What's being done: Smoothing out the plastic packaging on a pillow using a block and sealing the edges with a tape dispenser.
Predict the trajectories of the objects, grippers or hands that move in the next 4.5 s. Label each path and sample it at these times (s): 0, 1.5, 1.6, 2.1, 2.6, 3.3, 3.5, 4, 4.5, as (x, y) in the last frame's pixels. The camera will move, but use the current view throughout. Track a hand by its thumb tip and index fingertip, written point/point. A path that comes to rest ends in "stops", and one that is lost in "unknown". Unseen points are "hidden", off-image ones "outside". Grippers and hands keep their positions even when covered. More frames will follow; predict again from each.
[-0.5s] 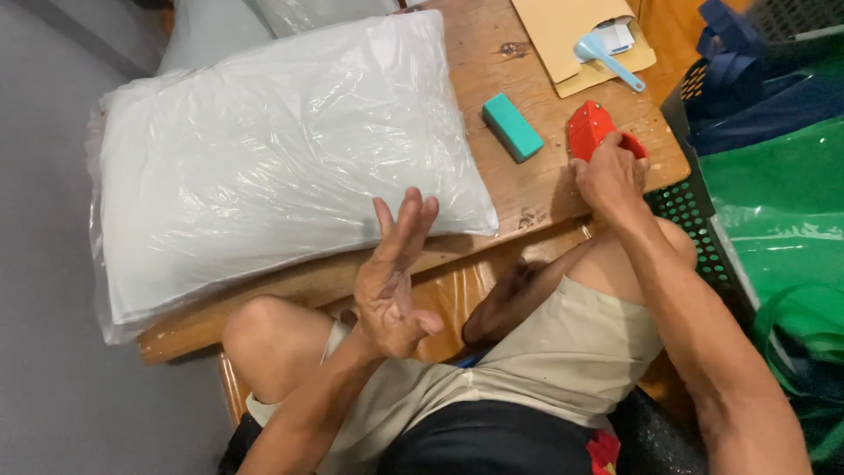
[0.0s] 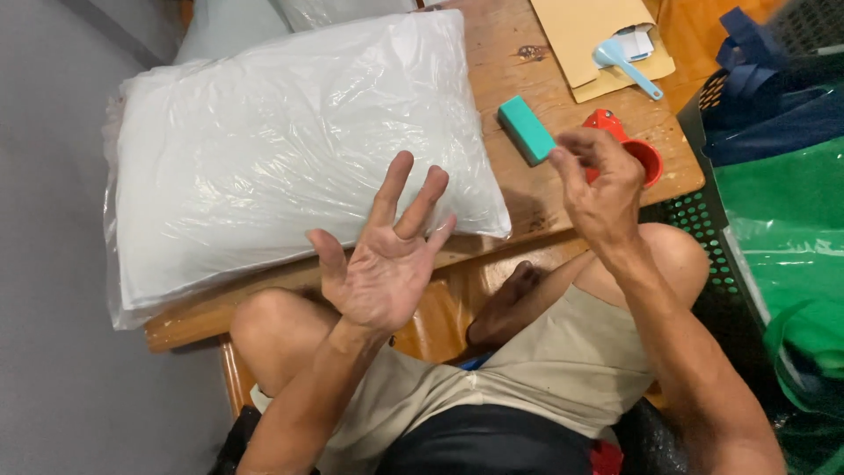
strip of clear tape: hidden (496, 129) (494, 134) (458, 179) (488, 179) (441, 137) (447, 131) (433, 146) (438, 157)
left hand: (312, 236)/(407, 159) (423, 166)/(427, 153) (415, 167)/(416, 163) (435, 128)/(404, 107) (423, 136)/(393, 85) (417, 130)/(381, 84) (404, 133)/(385, 96) (405, 149)/(398, 124) (437, 158)/(399, 129)
right hand: (553, 149)/(562, 140) (532, 161)/(529, 131) (521, 169)/(518, 135) (479, 196)/(481, 161) (515, 173)/(534, 160) (456, 137)/(485, 115) (471, 123)/(506, 99) (454, 142)/(481, 116) (450, 148)/(476, 125)

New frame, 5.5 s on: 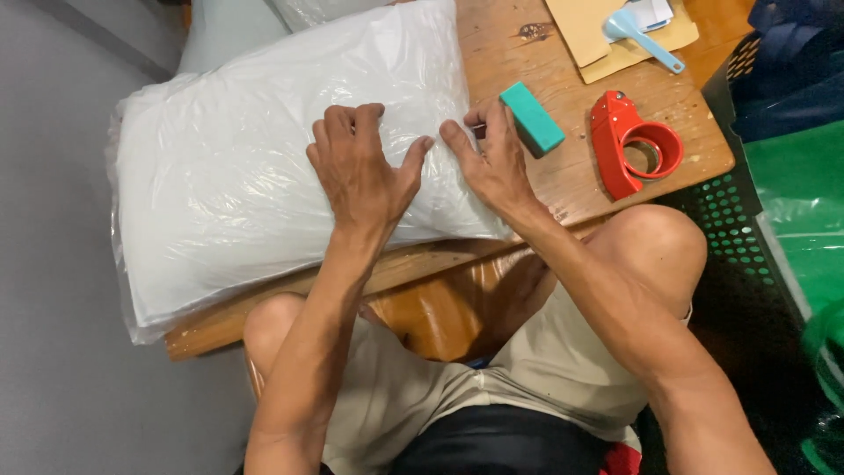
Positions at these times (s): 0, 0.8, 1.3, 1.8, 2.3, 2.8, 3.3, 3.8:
left hand: (421, 142)/(380, 115) (402, 142)/(380, 113) (418, 150)/(392, 93) (405, 143)/(351, 89) (411, 135)/(355, 83) (430, 180)/(365, 86) (284, 155)/(222, 115) (154, 187)/(115, 187)
right hand: (444, 124)/(470, 121) (422, 148)/(466, 129) (425, 175)/(467, 128) (434, 149)/(464, 129) (441, 136)/(466, 131) (447, 180)/(467, 126) (392, 206)/(397, 130) (411, 173)/(417, 111)

